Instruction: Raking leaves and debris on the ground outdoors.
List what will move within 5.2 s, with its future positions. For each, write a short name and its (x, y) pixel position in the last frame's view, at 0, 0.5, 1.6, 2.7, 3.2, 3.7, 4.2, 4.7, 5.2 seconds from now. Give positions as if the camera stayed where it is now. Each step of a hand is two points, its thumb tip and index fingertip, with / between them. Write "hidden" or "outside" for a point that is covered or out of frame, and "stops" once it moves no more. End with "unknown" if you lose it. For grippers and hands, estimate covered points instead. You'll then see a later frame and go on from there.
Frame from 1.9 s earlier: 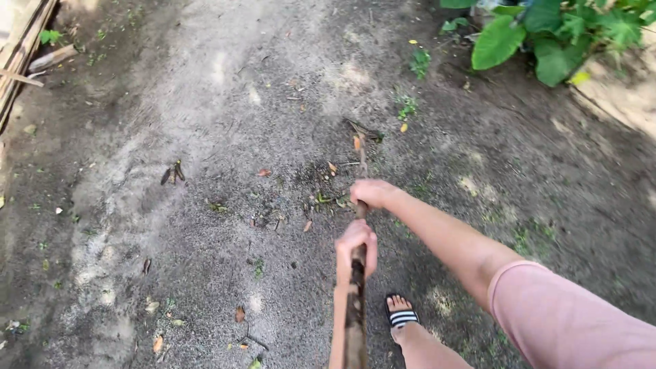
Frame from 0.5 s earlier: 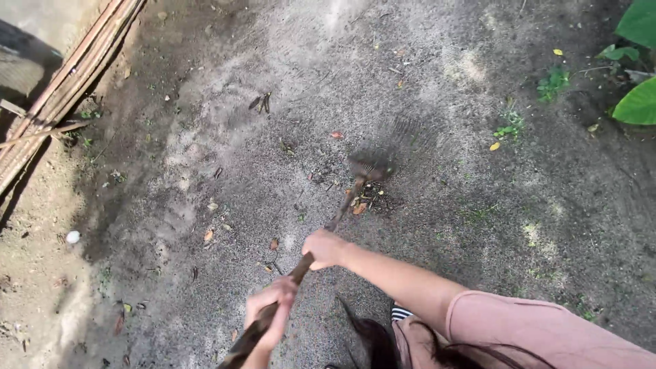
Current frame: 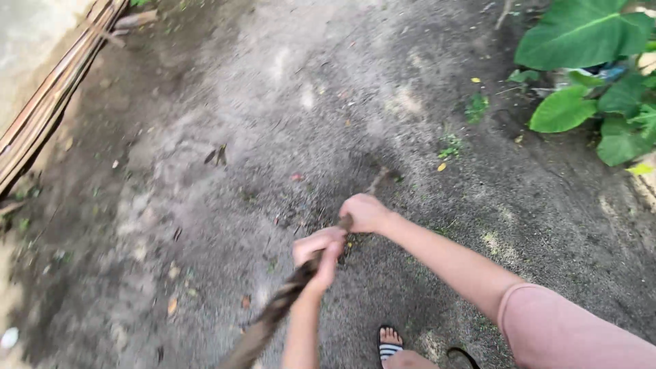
wooden-handled rake: (345, 222) (374, 215) (478, 164) (352, 82) (271, 130) (281, 23) (289, 61) (260, 133) (307, 143)
left hand: (337, 239)/(336, 249) (360, 223)/(364, 228) (484, 165)/(475, 166) (342, 78)/(339, 82) (243, 126)/(243, 137) (268, 2)/(272, 19) (285, 51)/(286, 56) (249, 114)/(257, 130) (296, 143)/(306, 153)
right hand: (346, 228)/(349, 221) (366, 221)/(378, 218) (474, 178)/(469, 168) (354, 101)/(350, 93) (275, 152)/(275, 150) (289, 47)/(288, 45) (297, 79)/(295, 79) (273, 152)/(274, 152) (318, 150)/(317, 148)

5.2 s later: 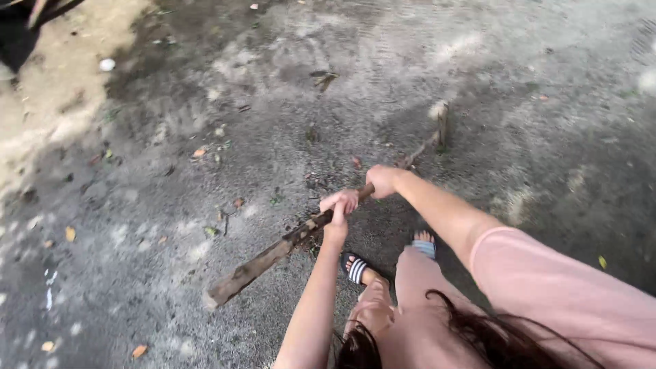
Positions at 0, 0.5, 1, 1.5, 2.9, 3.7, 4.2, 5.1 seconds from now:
wooden-handled rake: (365, 192) (271, 277) (367, 265) (182, 355) (202, 151) (228, 93) outside outside
left hand: (346, 195)/(345, 210) (237, 313)/(235, 330) (340, 279)/(339, 293) outside (165, 149)/(168, 164) (207, 87)/(208, 97) outside outside
right hand: (374, 197)/(375, 194) (282, 276)/(285, 273) (376, 260)/(380, 256) (208, 332)/(213, 331) (217, 163)/(220, 161) (233, 110)/(238, 108) (180, 23)/(184, 21) outside

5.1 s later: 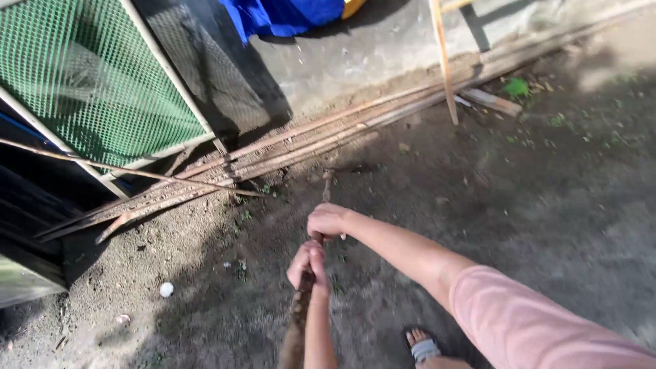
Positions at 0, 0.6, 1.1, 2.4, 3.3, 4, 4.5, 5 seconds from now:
wooden-handled rake: (317, 238) (301, 228) (354, 167) (341, 277) (334, 302) outside outside (189, 316)
left hand: (312, 244)/(319, 250) (276, 232)/(286, 244) (350, 165)/(353, 179) (332, 289)/(336, 300) (318, 320)/(324, 335) outside outside (159, 340)/(162, 349)
right hand: (320, 238)/(321, 237) (308, 238)/(311, 235) (351, 177)/(354, 174) (350, 283)/(349, 280) (338, 303)/(343, 297) outside outside (214, 320)/(214, 315)

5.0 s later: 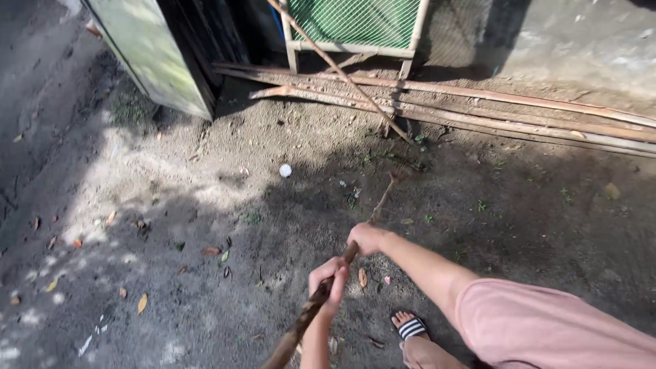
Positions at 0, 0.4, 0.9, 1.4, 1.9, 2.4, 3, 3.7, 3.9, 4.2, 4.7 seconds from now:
wooden-handled rake: (353, 249) (263, 253) (277, 219) (242, 229) (312, 182) (282, 272) (323, 236) (177, 339) (171, 255) (211, 162) (142, 217)
small round white lid: (285, 170) (285, 170) (285, 170) (307, 197) (332, 260) stops
left hand: (344, 269)/(342, 278) (229, 271)/(236, 285) (279, 221)/(284, 227) (197, 233)/(214, 249) (317, 193)/(314, 201) (244, 308)/(255, 321) (308, 248)/(313, 257) outside (120, 282)/(131, 295) (196, 169)/(195, 175) (93, 233)/(104, 245)
right hand: (356, 255)/(357, 251) (276, 259)/(279, 258) (284, 227)/(279, 223) (247, 235)/(254, 233) (312, 188)/(312, 180) (288, 283)/(290, 278) (326, 235)/(331, 230) (204, 332)/(204, 330) (193, 255)/(195, 255) (226, 169)/(226, 166) (158, 232)/(162, 226)

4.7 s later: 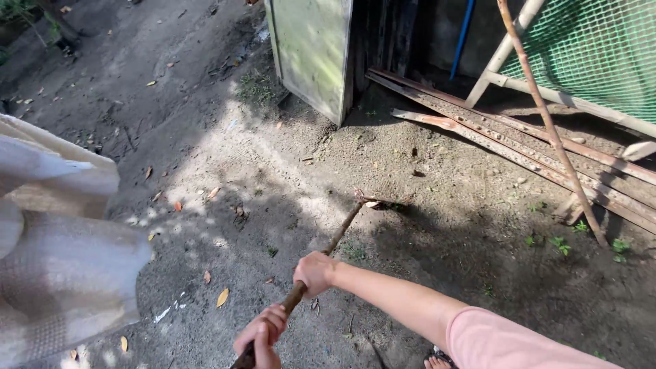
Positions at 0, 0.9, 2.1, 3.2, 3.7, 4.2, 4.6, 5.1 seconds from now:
wooden-handled rake: (302, 286) (303, 256) (288, 260) (275, 327) (339, 251) (274, 350) (347, 267) (352, 356)
left hand: (266, 321)/(272, 338) (296, 267)/(302, 269) (259, 280)/(265, 294) outside (335, 272)/(334, 284) outside (323, 302)/(332, 309) outside
right hand: (303, 296)/(307, 288) (305, 264)/(309, 257) (290, 270)/(297, 267) (286, 334)/(291, 328) (344, 254)/(350, 247) (286, 354)/(292, 347) (353, 260)/(360, 257) (367, 346)/(368, 338)

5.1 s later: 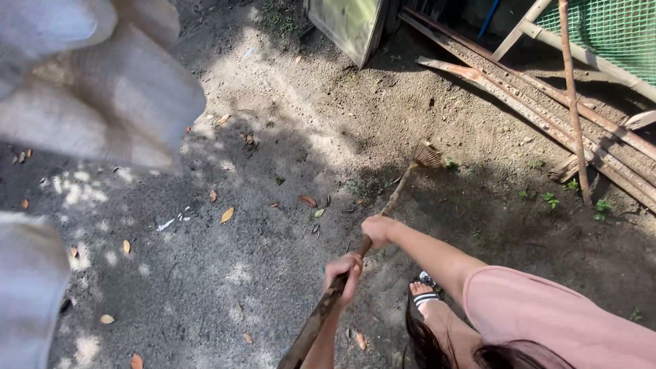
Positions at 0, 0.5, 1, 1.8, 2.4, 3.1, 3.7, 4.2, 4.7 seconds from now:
wooden-handled rake: (366, 243) outside (407, 331) outside outside outside outside outside outside
left hand: (356, 265)/(352, 276) outside (396, 368)/outside outside outside outside outside outside outside
right hand: (373, 247)/(375, 241) outside (403, 318)/(410, 311) outside/(420, 362) outside outside outside outside outside

